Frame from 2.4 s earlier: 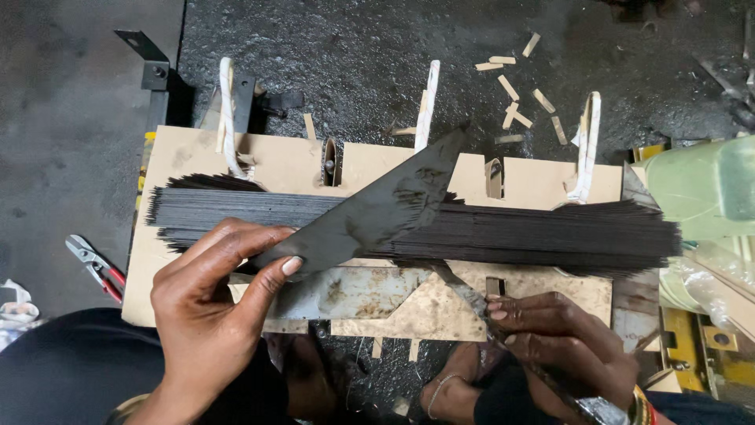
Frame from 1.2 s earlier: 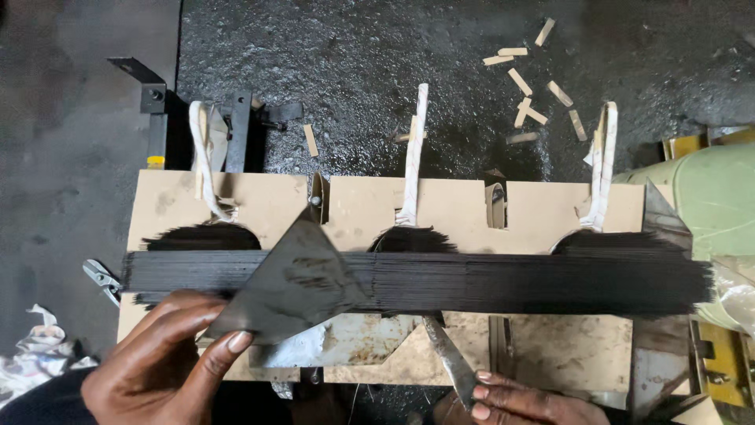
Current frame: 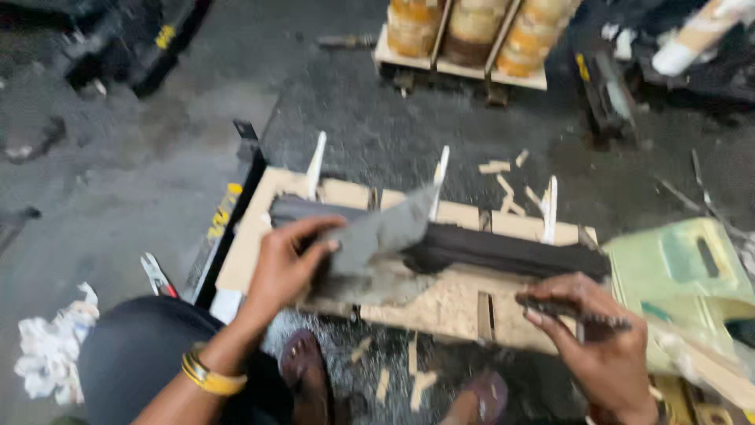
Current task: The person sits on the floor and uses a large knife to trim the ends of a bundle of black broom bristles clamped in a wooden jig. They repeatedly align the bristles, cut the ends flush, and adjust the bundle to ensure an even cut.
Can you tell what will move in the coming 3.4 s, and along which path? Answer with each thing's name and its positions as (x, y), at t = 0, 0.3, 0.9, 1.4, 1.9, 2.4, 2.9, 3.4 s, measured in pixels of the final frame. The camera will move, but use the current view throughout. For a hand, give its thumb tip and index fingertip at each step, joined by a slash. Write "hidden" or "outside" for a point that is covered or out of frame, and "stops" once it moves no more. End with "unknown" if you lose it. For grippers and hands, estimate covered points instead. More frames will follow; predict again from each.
grey angle-cut metal sheet: (377, 240) (346, 204) (364, 197) (369, 201) (373, 201) (485, 224) (519, 244) (518, 258)
knife with black taped handle: (549, 306) (543, 276) (494, 263) (490, 262) (465, 306) (471, 307) (478, 304) (486, 304)
left hand: (336, 244)/(341, 221) (310, 230)/(309, 206) (321, 224)/(318, 205) (323, 224)/(320, 206) (326, 224)/(323, 207) (412, 245)/(412, 235) (457, 248)/(454, 238) (470, 257)/(468, 243)
right hand: (536, 314)/(543, 296) (536, 283)/(553, 269) (481, 270)/(485, 252) (479, 269)/(479, 253) (473, 323)/(469, 308) (473, 322)/(472, 302) (481, 310)/(475, 294) (483, 302)/(478, 288)

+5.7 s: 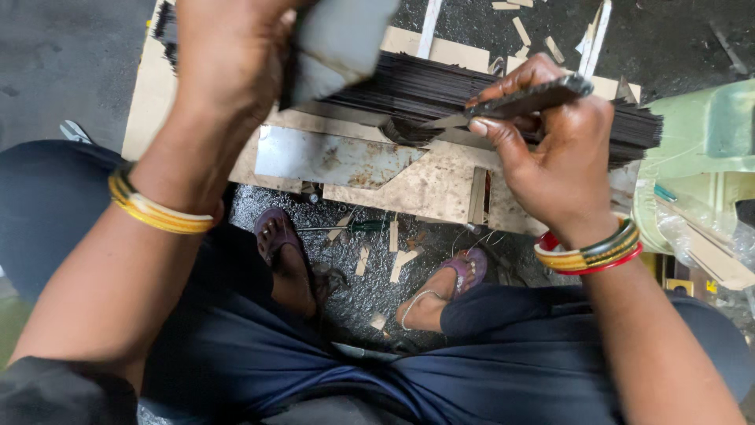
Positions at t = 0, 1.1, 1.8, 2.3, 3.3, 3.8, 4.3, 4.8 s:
grey angle-cut metal sheet: (340, 41) (562, 130) (524, 146) (537, 152) stops
knife with black taped handle: (501, 107) (502, 164) (754, 190) (751, 173) (717, 146) (683, 175) (655, 209) (653, 216)
left hand: outside (473, 124)/(474, 98) (469, 135)/(477, 128) (469, 138)/(481, 131) (473, 140)/(483, 134) (476, 142)/(487, 135) (489, 146)/(495, 141) (486, 151)/(500, 144)
right hand: (473, 109)/(490, 108) (486, 159)/(494, 154) (736, 202)/outside (708, 174)/(727, 176) (681, 159)/(701, 147) (679, 188)/(679, 166) (670, 214)/(676, 203) (664, 230)/(673, 211)

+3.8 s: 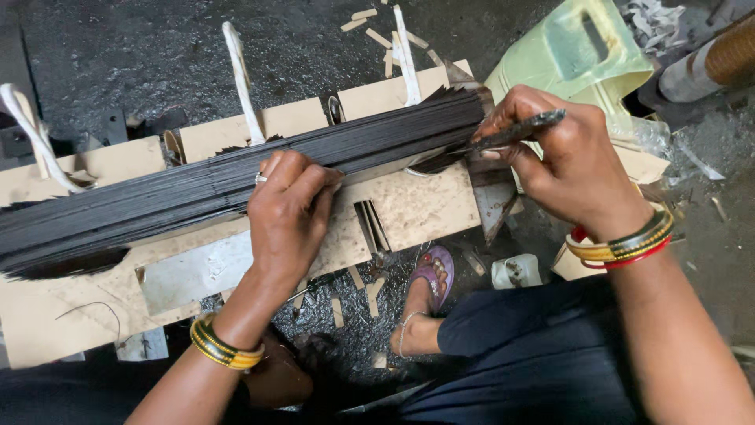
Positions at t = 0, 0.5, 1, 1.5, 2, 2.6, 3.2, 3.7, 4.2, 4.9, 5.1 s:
knife with black taped handle: (501, 137) (492, 176) (496, 182) (496, 183) (507, 156) (605, 137) (370, 242) (376, 229) stops
left hand: (331, 185)/(332, 178) (344, 183)/(342, 179) (345, 187)/(350, 179) (348, 188)/(351, 180) (349, 189)/(353, 181) (352, 195)/(355, 181) (370, 192)/(363, 180) (365, 190)/(360, 185) stops
right hand: (512, 145)/(495, 131) (519, 170)/(511, 163) (523, 185)/(512, 171) (516, 185)/(510, 171) (525, 160)/(510, 148) (557, 140)/(577, 131) (408, 231)/(392, 202) (449, 163)/(445, 153) (446, 164)/(434, 153) (445, 158)/(436, 161) (439, 153)/(435, 160)

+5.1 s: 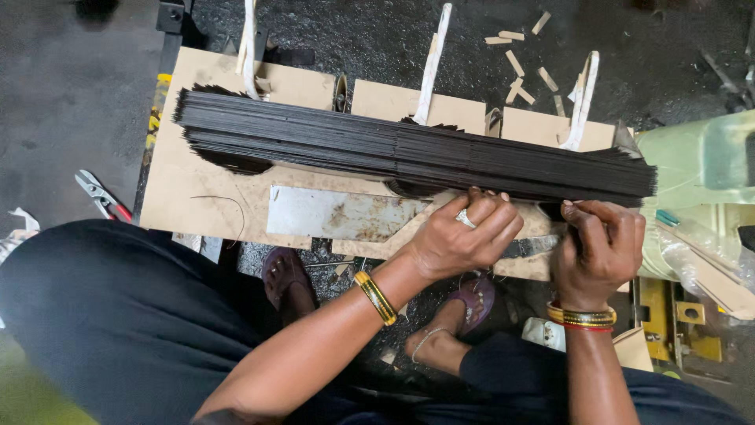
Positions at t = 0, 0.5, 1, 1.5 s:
grey angle-cut metal sheet: (534, 201) (536, 201) (525, 206) (507, 204)
left hand: (504, 216)/(501, 214) (501, 212)/(499, 210) (462, 209)/(477, 196) (375, 250)/(384, 207)
right hand: (573, 210)/(569, 216) (569, 209)/(566, 208) (556, 216)/(561, 213) (546, 256)/(548, 238)

